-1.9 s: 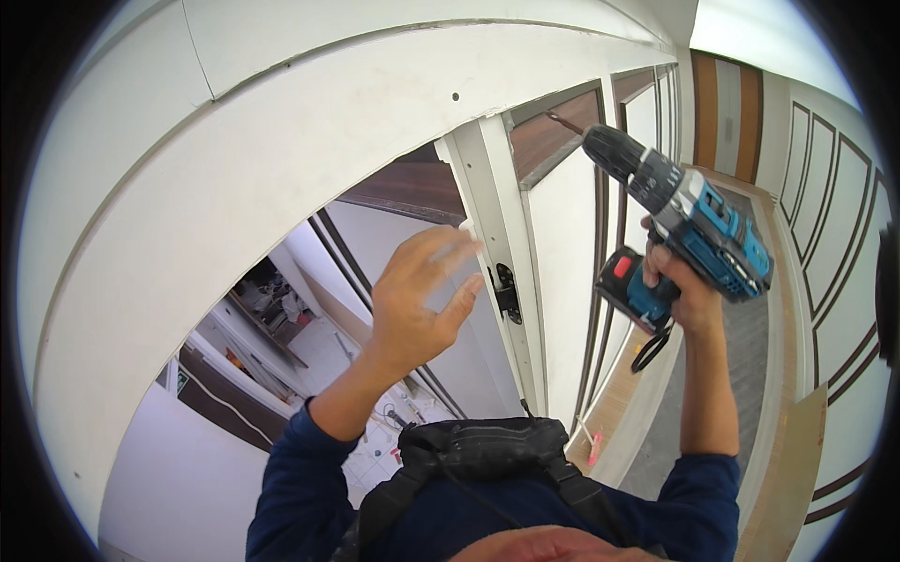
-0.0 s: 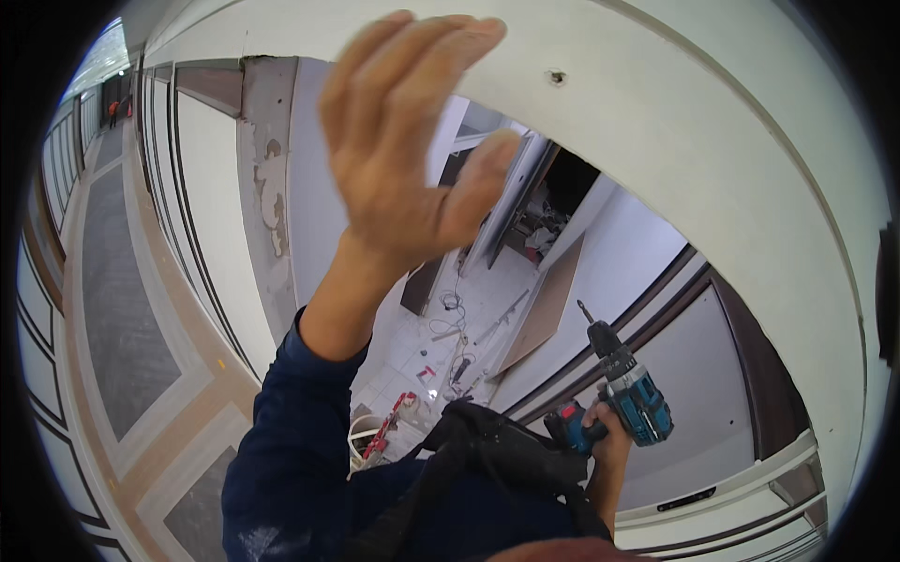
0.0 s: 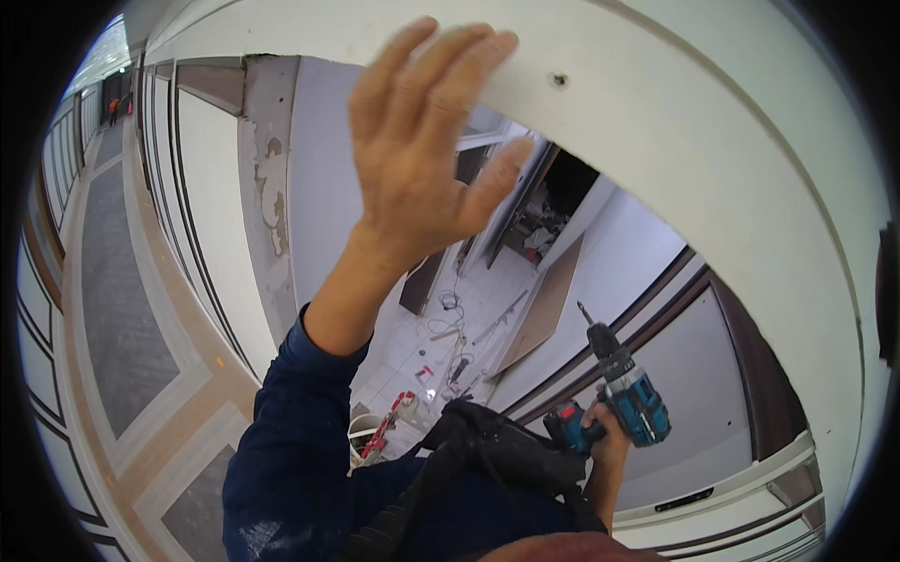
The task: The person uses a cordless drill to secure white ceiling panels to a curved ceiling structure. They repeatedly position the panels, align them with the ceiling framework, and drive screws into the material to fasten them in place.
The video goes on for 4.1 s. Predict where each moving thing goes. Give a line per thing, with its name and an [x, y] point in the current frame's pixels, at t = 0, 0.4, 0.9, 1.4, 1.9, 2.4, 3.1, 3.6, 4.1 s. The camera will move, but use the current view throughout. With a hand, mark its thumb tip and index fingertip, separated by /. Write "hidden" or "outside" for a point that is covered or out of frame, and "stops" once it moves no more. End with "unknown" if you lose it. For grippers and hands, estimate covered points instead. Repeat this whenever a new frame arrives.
blue and black cordless drill: [627, 392] [636, 418] [636, 424] [571, 419] [577, 424] [590, 428] stops
left hand: [558, 160]/[535, 66] [554, 226]/[580, 200] [365, 389]/[369, 385] [388, 422]/[396, 424] [387, 476]/[392, 469] [375, 495]/[386, 485] [386, 496]/[373, 494] [393, 476]/[386, 481] [393, 487]/[385, 489]
right hand: [605, 422]/[605, 405] [606, 432]/[607, 415] [619, 444]/[625, 439] [565, 433]/[581, 405] [567, 437]/[580, 417] [575, 449]/[590, 425] [587, 444]/[586, 433] [571, 445]/[583, 431] [577, 448]/[584, 434]

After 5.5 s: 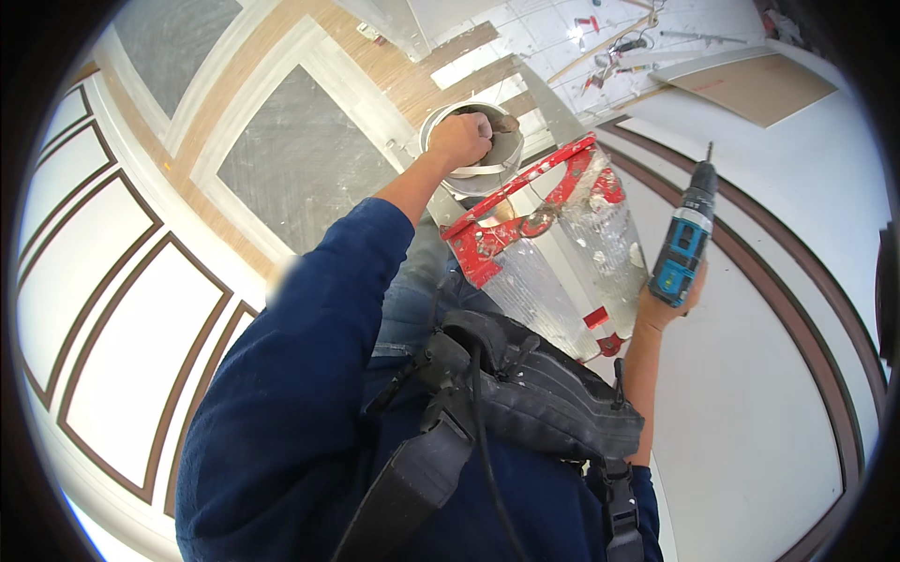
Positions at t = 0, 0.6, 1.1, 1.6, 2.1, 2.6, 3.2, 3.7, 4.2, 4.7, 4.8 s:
blue and black cordless drill: [685, 243] [704, 253] [790, 418] [796, 475] [748, 561] [738, 535] outside hidden hidden hidden hidden
left hand: [485, 140]/[485, 137] [504, 102]/[502, 98] unknown
right hand: [670, 248]/[694, 240] [683, 269]/[707, 260] [749, 379]/[782, 348] [756, 472]/[802, 426] [739, 554]/[792, 520] [741, 515]/[777, 487] outside unknown

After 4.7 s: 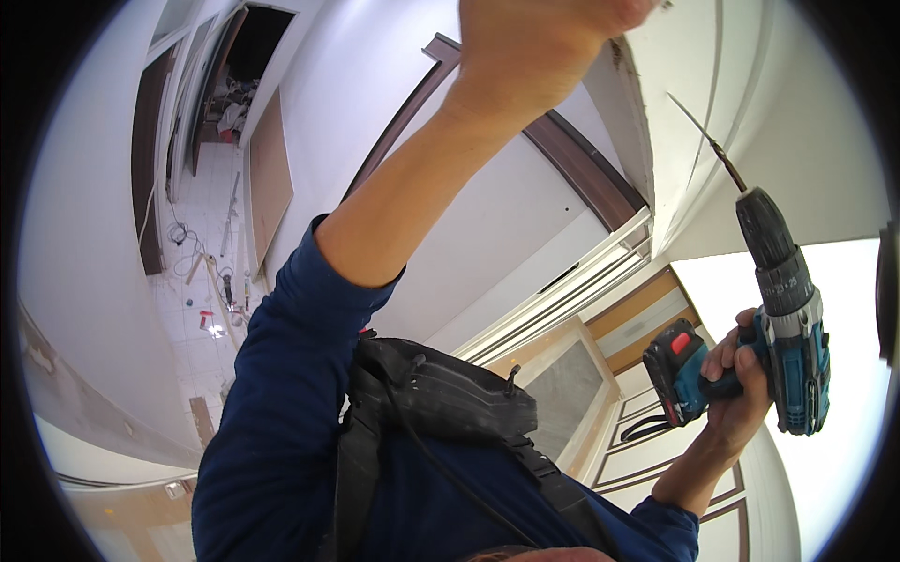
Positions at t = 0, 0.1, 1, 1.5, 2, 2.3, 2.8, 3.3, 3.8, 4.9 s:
blue and black cordless drill: [787, 337] [790, 340] [799, 347] [800, 353] [780, 372] [783, 378] [787, 389] [779, 386] [778, 390] [784, 368]
long dark screw: [690, 118] [685, 121] [672, 112] [662, 104] [689, 126] [696, 124] [673, 115] [644, 115] [659, 128] [633, 118]
left hand: outside outside [688, 25]/outside [562, 82]/[559, 65] [668, 119]/[688, 136] [676, 119]/[700, 139] [604, 137]/[622, 168] [591, 148]/[608, 152] [636, 122]/[662, 139] [586, 27]/outside
right hand: [741, 349]/[741, 312] [743, 350]/[745, 314] [748, 356]/[752, 320] [750, 363]/[754, 326] [735, 369]/[744, 335] [736, 378]/[743, 344] [732, 387]/[750, 341] [723, 385]/[750, 337] [724, 391]/[747, 344] [733, 367]/[744, 327]

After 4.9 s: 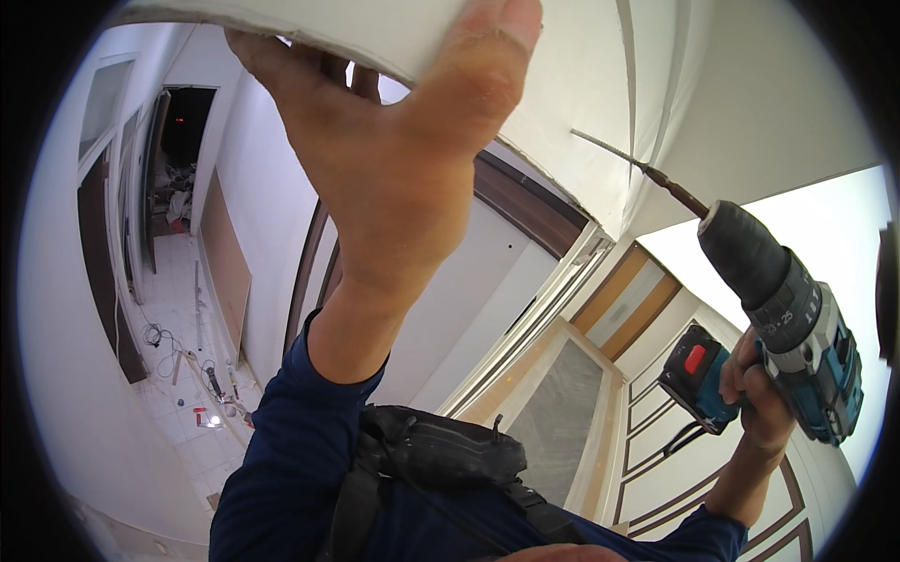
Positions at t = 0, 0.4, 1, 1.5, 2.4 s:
blue and black cordless drill: [799, 348] [791, 333] [773, 333] [750, 341] [755, 341]
long dark screw: [609, 149] [620, 120] [620, 120] [654, 131] [602, 141]
left hand: [524, 31]/outside [565, 10]/outside [584, 169]/[598, 97] [579, 142]/[635, 124] [578, 146]/[634, 132]
right hand: [749, 368]/[748, 316] [762, 335]/[748, 300] [729, 352]/[734, 294] [684, 353]/[719, 309] [713, 347]/[739, 324]

